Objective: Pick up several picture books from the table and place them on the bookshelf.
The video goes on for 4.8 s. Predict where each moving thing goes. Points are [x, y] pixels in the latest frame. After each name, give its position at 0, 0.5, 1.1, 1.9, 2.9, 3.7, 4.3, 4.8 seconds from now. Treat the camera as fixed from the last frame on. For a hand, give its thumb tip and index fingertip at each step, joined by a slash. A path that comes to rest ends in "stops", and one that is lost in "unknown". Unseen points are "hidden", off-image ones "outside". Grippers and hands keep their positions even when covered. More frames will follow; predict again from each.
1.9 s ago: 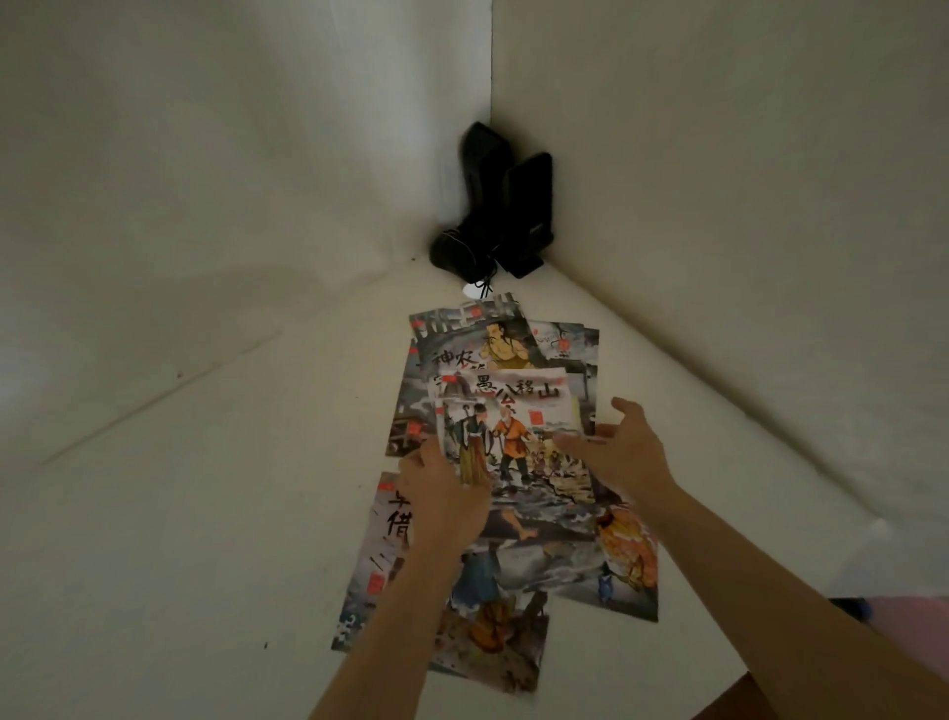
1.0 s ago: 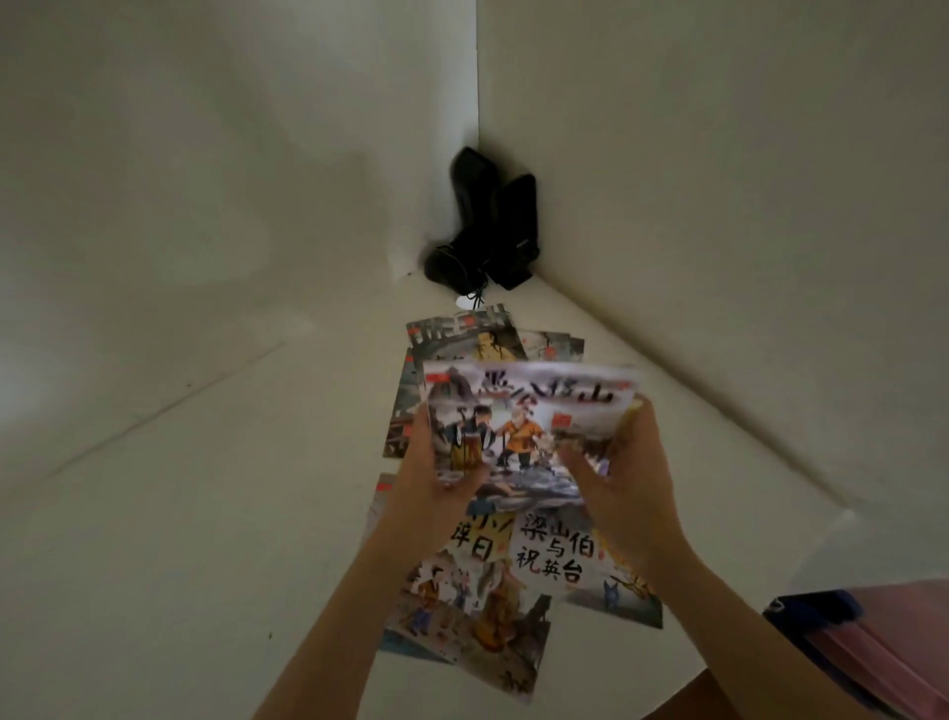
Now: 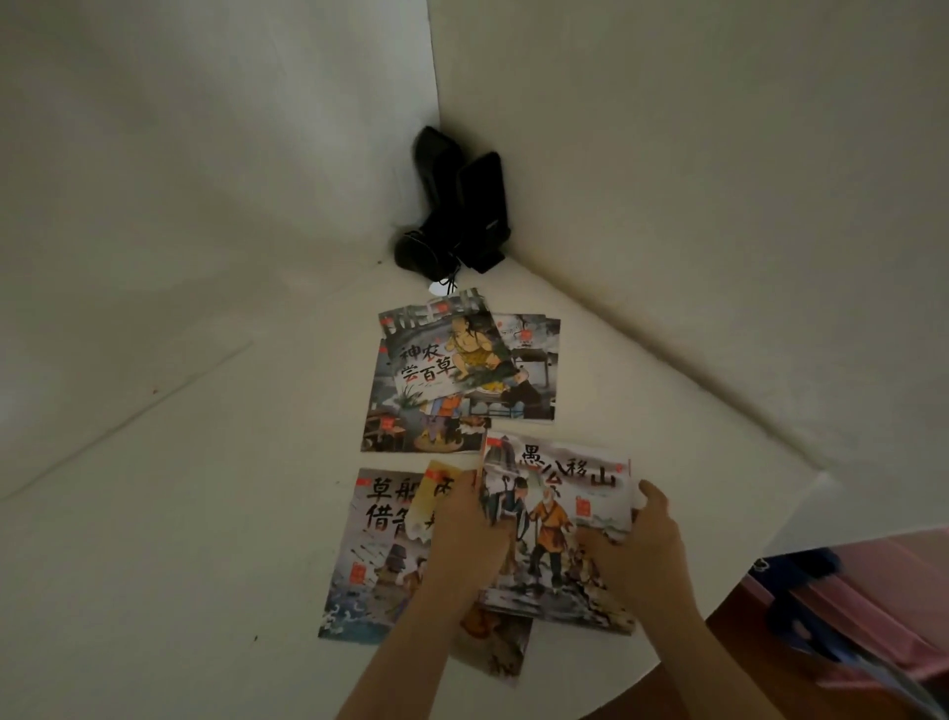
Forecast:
stack of thin picture books: [555, 528] [455, 579] [441, 569] [452, 384] [383, 389] [390, 387] [405, 394] [385, 365]
left hand: [503, 515]/[501, 491] [408, 564]/[349, 513] [400, 557]/[379, 515] [433, 366]/[388, 352] [359, 409]/[329, 362] [319, 317]/[347, 357] [379, 425]/[336, 387] [355, 415]/[300, 361]
right hand: [572, 530]/[630, 486] [482, 590]/[550, 527] [461, 547]/[520, 492] [498, 355]/[571, 322] [414, 410]/[429, 367] [427, 311]/[429, 338] [426, 409]/[457, 366] [430, 411]/[451, 342]

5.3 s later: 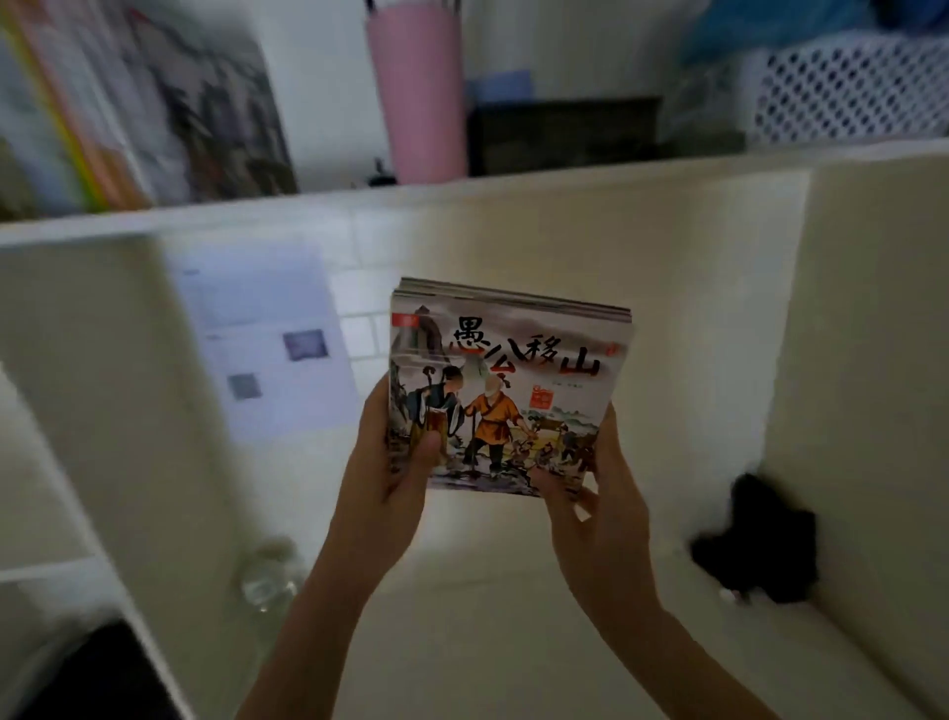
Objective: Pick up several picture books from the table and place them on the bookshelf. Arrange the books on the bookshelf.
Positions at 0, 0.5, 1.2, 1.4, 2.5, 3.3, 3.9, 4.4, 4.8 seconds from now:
stack of thin picture books: [506, 389] [160, 30] [178, 105] [143, 94] [170, 123] [155, 113] [144, 113] [126, 86] [126, 86]
left hand: [433, 431]/[416, 375] [87, 61]/outside [161, 142]/[141, 105] [150, 159]/[134, 111] [172, 190]/[127, 110] [180, 198]/[106, 71] [60, 146]/[4, 61] outside outside
right hand: [543, 469]/[599, 394] [248, 139]/[267, 49] [218, 187]/[225, 79] [160, 193]/[138, 65] [159, 155]/[150, 12] [164, 182]/[147, 27] [125, 167]/[59, 18] [84, 171]/[37, 54] outside

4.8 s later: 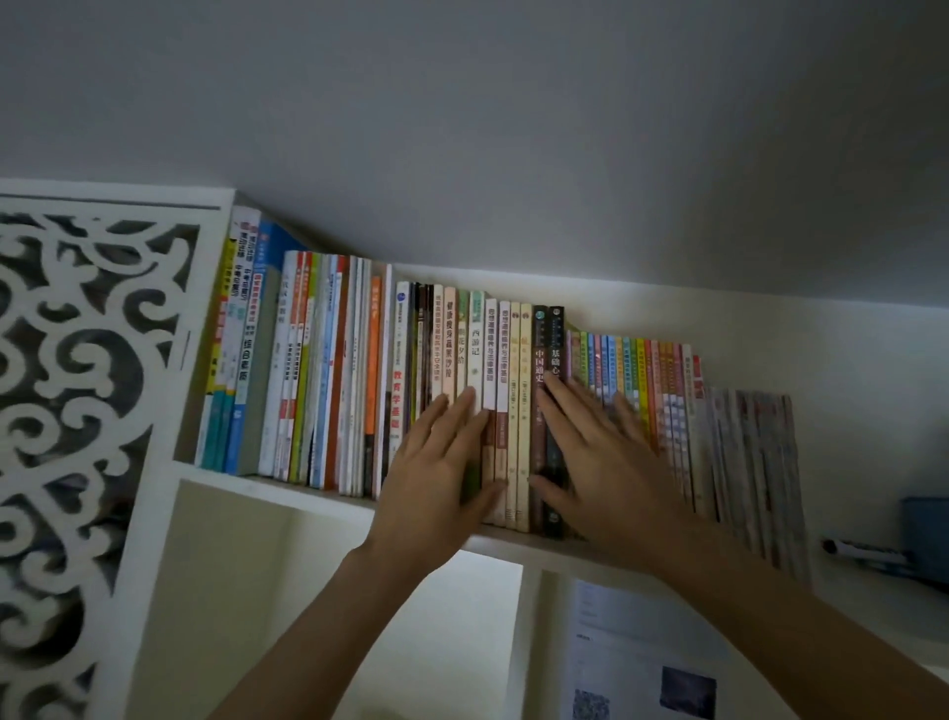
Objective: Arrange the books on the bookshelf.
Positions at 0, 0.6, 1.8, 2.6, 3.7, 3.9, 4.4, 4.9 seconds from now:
orange and black book: [372, 383] [372, 383] [372, 383] [372, 383] [363, 352] [360, 347] [340, 374] [257, 378]
left hand: [503, 476]/[485, 401] [471, 487]/[457, 411] [462, 483]/[459, 417] [412, 353]/[386, 276] [376, 414]/[356, 397] [361, 392]/[348, 381] [333, 429]/[309, 389] [220, 432]/[199, 399]
right hand: [522, 466]/[539, 379] [474, 454]/[485, 380] [488, 450]/[491, 398] [427, 374]/[455, 275] [378, 413]/[376, 318] [384, 489]/[387, 410] [390, 508]/[394, 417] [372, 508]/[389, 406]

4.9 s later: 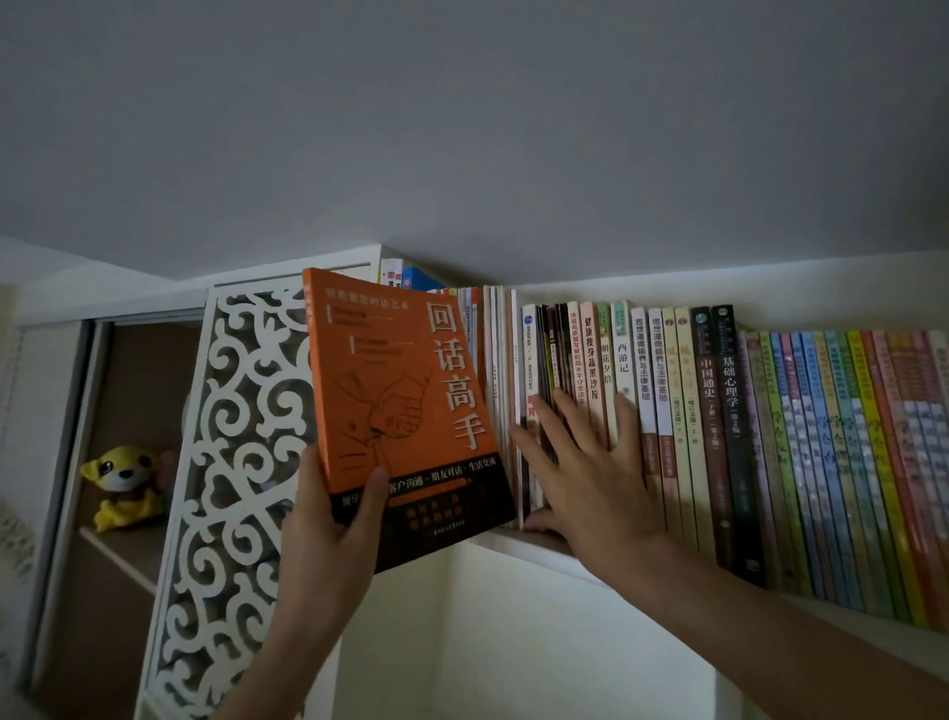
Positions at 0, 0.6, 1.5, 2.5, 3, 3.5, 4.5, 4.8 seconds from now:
orange and black book: [411, 416] [498, 398] [461, 425] [510, 425] [522, 423] [528, 431] [600, 406] [624, 391]
left hand: [384, 468]/[366, 438] [461, 460]/[447, 416] [432, 477]/[422, 446] [471, 485]/[461, 441] [479, 475]/[468, 431] [481, 464]/[480, 422] [590, 444]/[567, 406] [647, 444]/[618, 402]
right hand: [527, 541]/[533, 433] [636, 451]/[624, 366] [608, 376]/[618, 287] [620, 366]/[633, 309] [621, 366]/[618, 324] [612, 357]/[620, 333] [623, 383]/[625, 299] [627, 385]/[633, 282]

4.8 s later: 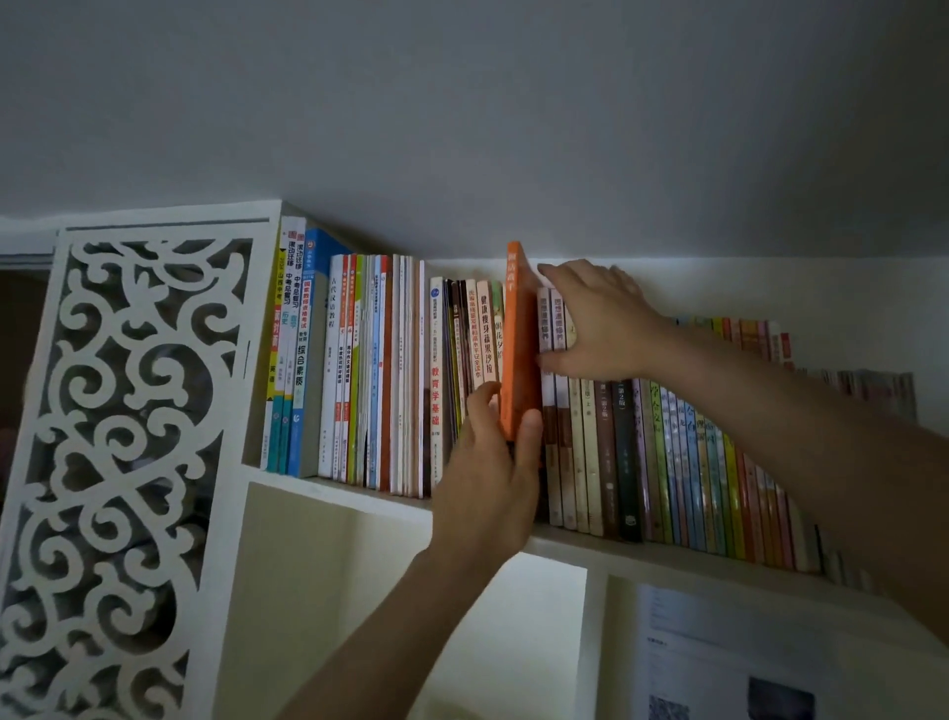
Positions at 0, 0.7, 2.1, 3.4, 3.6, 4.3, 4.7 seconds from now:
stack of thin picture books: [870, 398] [870, 398] [884, 479] [802, 430] [802, 430] hidden hidden
orange and black book: [519, 364] [533, 397] [502, 391] stops
left hand: [538, 413]/[516, 375] [551, 453]/[513, 365] [800, 553]/[807, 417] [516, 468]/[493, 360] [514, 466]/[490, 357] [466, 485]/[444, 374] [423, 450]/[392, 354]
right hand: [526, 360]/[537, 263] [560, 494]/[591, 326] [837, 543]/[873, 416] [517, 476]/[532, 349] [514, 483]/[532, 355] [457, 504]/[462, 342] [392, 415]/[389, 308]

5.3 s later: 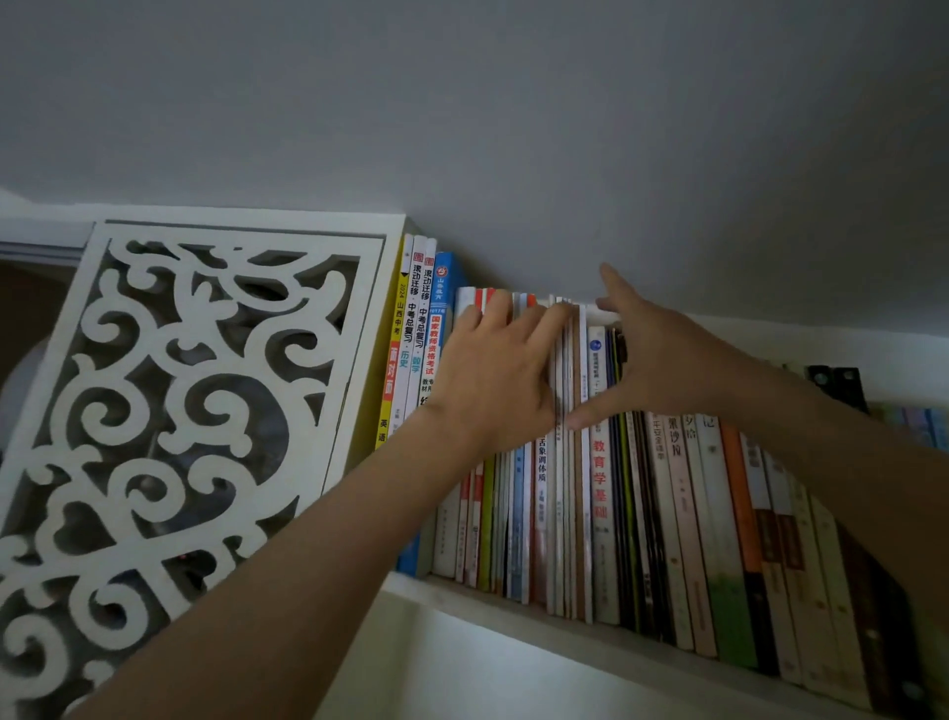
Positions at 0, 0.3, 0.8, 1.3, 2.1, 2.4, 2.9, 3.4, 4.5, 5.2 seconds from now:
white book with doctor and child illustration: [540, 505] [539, 470] [531, 411] [528, 407] [498, 445] [494, 431] [441, 431] [521, 451] [499, 454] [501, 418]
left hand: [582, 384]/[557, 310] [572, 399]/[556, 320] [558, 445]/[523, 411] [554, 435]/[526, 408] [504, 502]/[478, 474] [492, 501]/[466, 479] [412, 478]/[380, 446] [499, 504]/[475, 461] [480, 509]/[458, 472] [473, 468]/[462, 402]
right hand: [565, 424]/[601, 259] [548, 446]/[553, 299] [550, 450]/[561, 291] [551, 455]/[570, 284] [588, 594]/[608, 384] [586, 608]/[610, 389] [570, 600]/[596, 392] [639, 472]/[635, 361] [565, 399]/[570, 317] [570, 400]/[592, 329]

